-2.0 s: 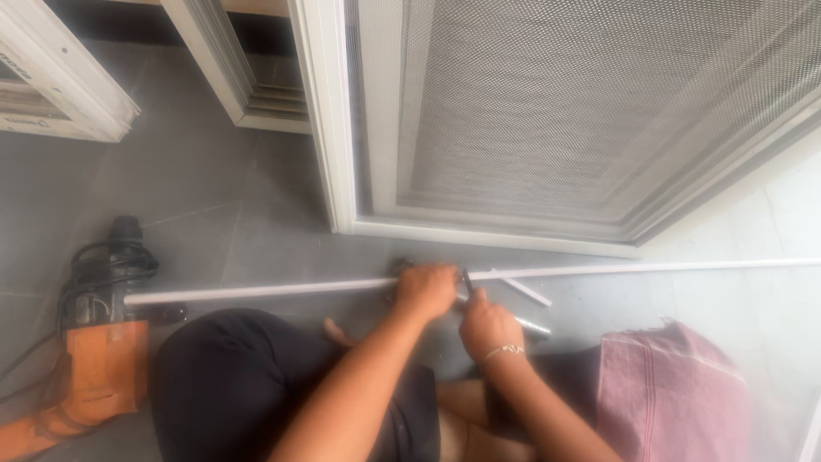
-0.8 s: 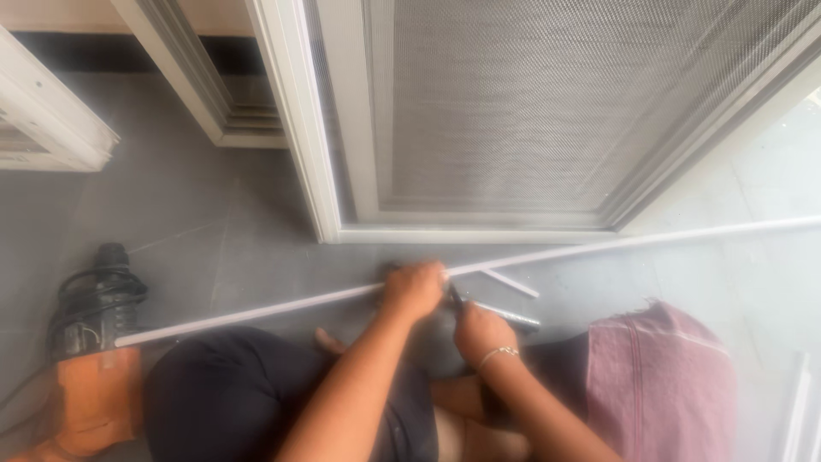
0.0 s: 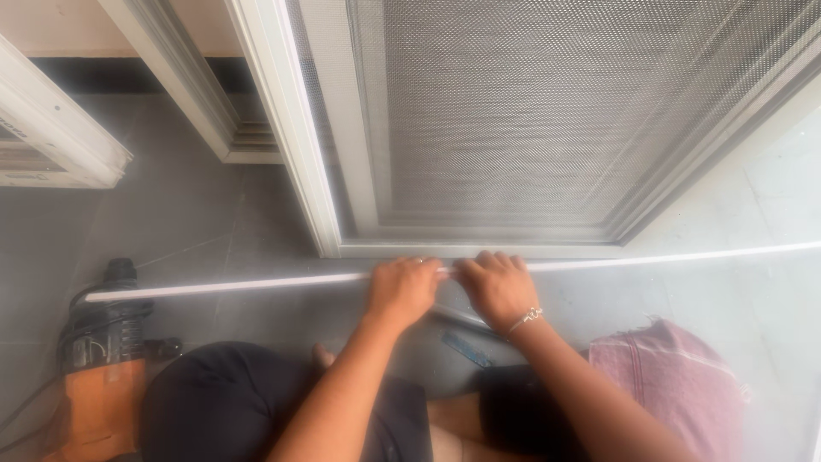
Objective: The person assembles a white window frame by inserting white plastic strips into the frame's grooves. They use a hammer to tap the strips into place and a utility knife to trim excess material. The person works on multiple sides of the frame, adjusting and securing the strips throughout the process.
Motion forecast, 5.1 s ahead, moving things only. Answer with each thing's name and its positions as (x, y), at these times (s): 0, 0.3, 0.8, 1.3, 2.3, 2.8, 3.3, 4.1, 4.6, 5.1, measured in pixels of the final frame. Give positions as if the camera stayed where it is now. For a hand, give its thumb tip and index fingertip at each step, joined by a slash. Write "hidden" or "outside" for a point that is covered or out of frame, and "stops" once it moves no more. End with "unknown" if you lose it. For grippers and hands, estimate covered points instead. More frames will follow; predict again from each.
long white plastic strip: (545, 267) (540, 267) (555, 280) (615, 278) (603, 265) stops
shorter white plastic strip: hidden hidden hidden (208, 268) (486, 241) (503, 249) (481, 248) (474, 243) (475, 245) (481, 246)
white mesh screen frame: (513, 109) (513, 109) (513, 109) (513, 109) (513, 109) (513, 109) (515, 115) (505, 118) stops
left hand: (443, 274)/(435, 275) (437, 270)/(429, 274) (430, 266)/(424, 268) (426, 259)/(424, 251) (422, 254)/(440, 235) (325, 255)/(306, 241) (333, 244)/(299, 245) (325, 250)/(291, 248) (331, 247)/(297, 246) (339, 250)/(297, 249)
right hand: (462, 274)/(464, 272) (452, 270)/(459, 271) (444, 265)/(451, 265) (437, 285)/(439, 281) (624, 256)/(619, 242) (556, 257)/(569, 254) (545, 244)/(543, 244) (558, 241)/(536, 254) (550, 246)/(533, 259) (547, 250)/(535, 261)

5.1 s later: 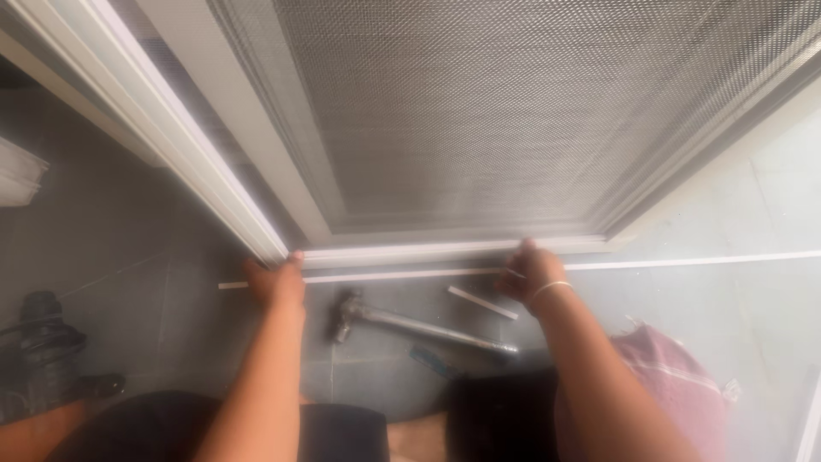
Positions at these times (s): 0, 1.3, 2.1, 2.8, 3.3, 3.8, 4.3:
metal-handled hammer: (418, 327) (396, 255) (481, 256) (544, 261) (637, 272) (686, 285) (678, 279)
white mesh screen frame: (462, 109) (440, 87) (474, 79) (472, 78) (466, 76) (457, 78) (458, 78)
left hand: (300, 254)/(255, 255) (309, 249)/(291, 243) (327, 247)/(276, 251) (317, 249)/(269, 251) (308, 250)/(260, 251) stops
right hand: (526, 240)/(514, 252) (369, 261)/(359, 231) (449, 253)/(448, 223) (506, 259)/(502, 232) (598, 256)/(592, 236) (642, 260)/(636, 243) (632, 257)/(628, 238)

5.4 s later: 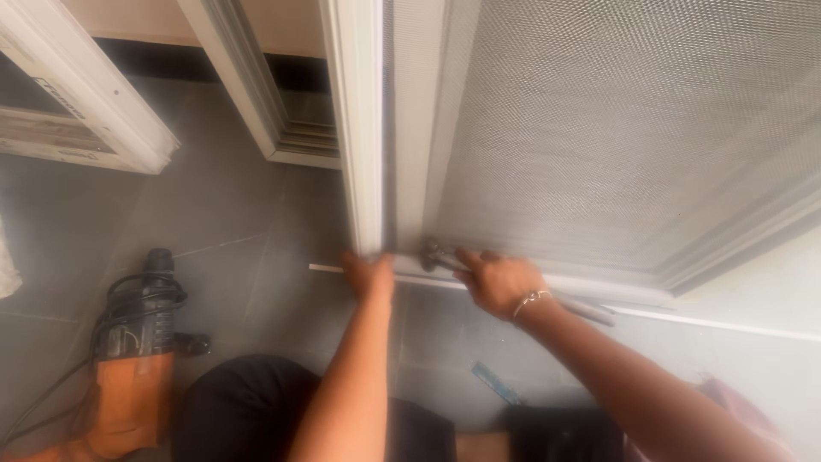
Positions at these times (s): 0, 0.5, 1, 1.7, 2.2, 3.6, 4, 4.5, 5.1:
metal-handled hammer: (500, 278) (485, 310) (478, 344) (478, 344) (478, 344) hidden hidden hidden hidden
white mesh screen frame: (577, 128) (582, 120) (597, 106) (588, 107) (600, 101) outside outside outside outside
left hand: (389, 253)/(350, 248) (387, 254)/(355, 243) (390, 228)/(360, 219) (391, 226)/(362, 215) (389, 247)/(367, 235) (389, 114)/(339, 93) (390, 110)/(337, 83) outside outside
right hand: (460, 274)/(462, 254) (449, 313)/(453, 293) (416, 222)/(398, 209) (379, 181)/(355, 150) (389, 221)/(367, 204) (396, 96)/(350, 20) (393, 63)/outside outside outside

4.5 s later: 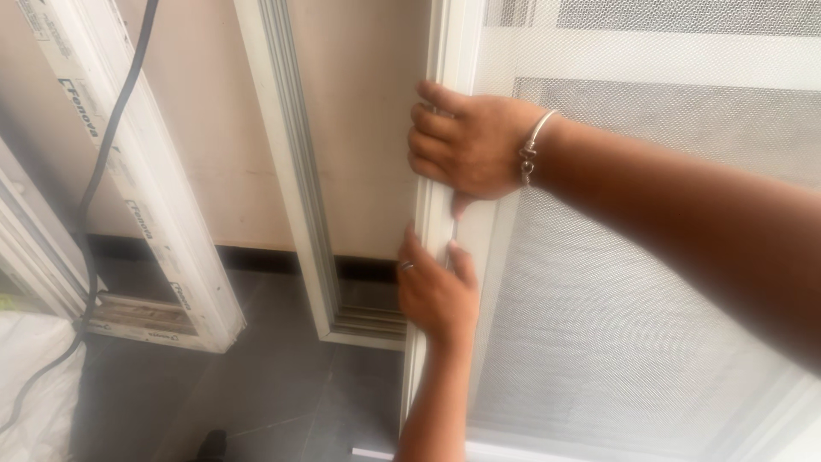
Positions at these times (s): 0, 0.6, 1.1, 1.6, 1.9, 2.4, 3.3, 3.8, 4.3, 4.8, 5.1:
white mesh screen frame: (635, 128) (721, 91) outside outside outside outside outside outside outside (736, 160) (625, 235)
left hand: (448, 241)/(407, 224) (447, 232)/(409, 225) (452, 232)/(400, 217) (462, 177)/(394, 158) (453, 187)/(389, 170) (501, 16)/outside unknown
right hand: (456, 213)/(421, 142) (450, 206)/(408, 137) (477, 113)/(404, 13) (483, 139)/(419, 12) (477, 150)/(413, 29) outside unknown

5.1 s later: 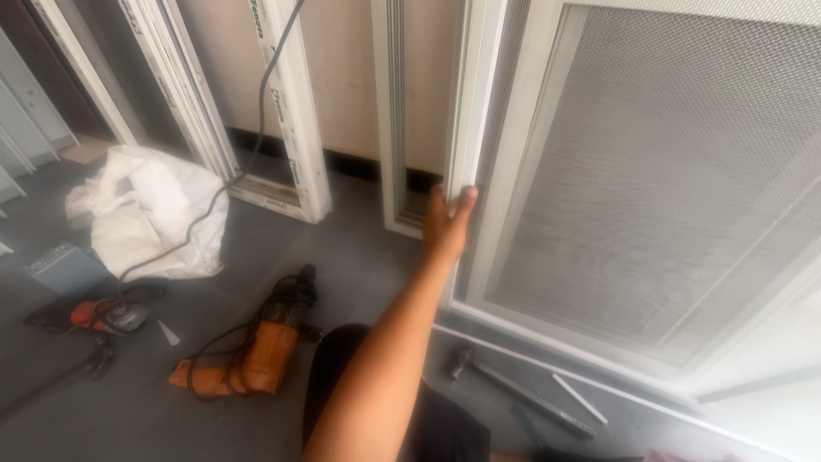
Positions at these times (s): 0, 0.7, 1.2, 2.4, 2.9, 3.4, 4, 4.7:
shorter white plastic strip: (558, 350) (393, 453) outside hidden hidden hidden hidden hidden
white mesh screen frame: (629, 141) (430, 176) (174, 271) outside outside outside outside hidden
left hand: (474, 189)/(438, 180) (273, 112)/(244, 106) outside outside outside outside outside (474, 250)/(457, 229)

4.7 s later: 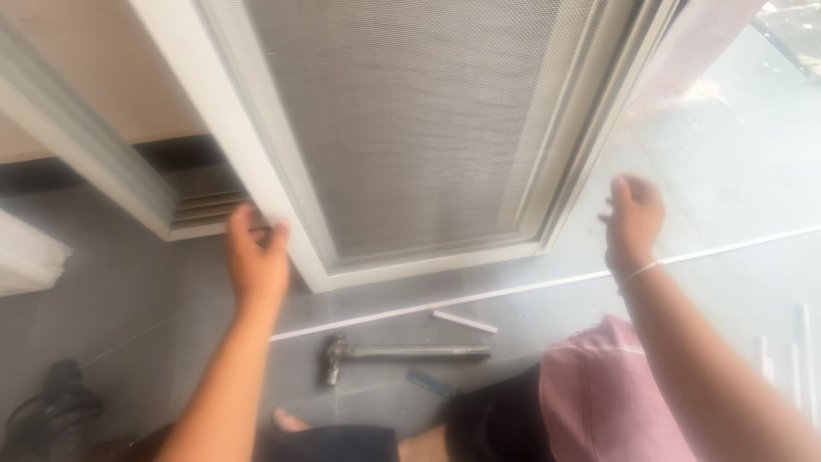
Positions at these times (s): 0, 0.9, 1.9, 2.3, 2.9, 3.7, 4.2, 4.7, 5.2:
long white plastic strip: (552, 284) (552, 284) (552, 284) (552, 284) (530, 269) (516, 283) stops
small blue cutting blade: (432, 384) (432, 384) (432, 384) (432, 384) (432, 384) hidden hidden (420, 293) (396, 262)
white mesh screen frame with dark groove: (423, 115) (460, 92) (425, 150) (409, 155) (387, 163) stops
left hand: (285, 224)/(250, 205) outside (268, 288)/(272, 287) (315, 309)/(298, 295) (323, 309)/(326, 300) (357, 317)/(355, 305) (367, 307)/(364, 278) (387, 309)/(386, 272) (388, 312)/(387, 273)
right hand: (618, 183)/(619, 179) (721, 28)/outside (481, 33)/outside unknown

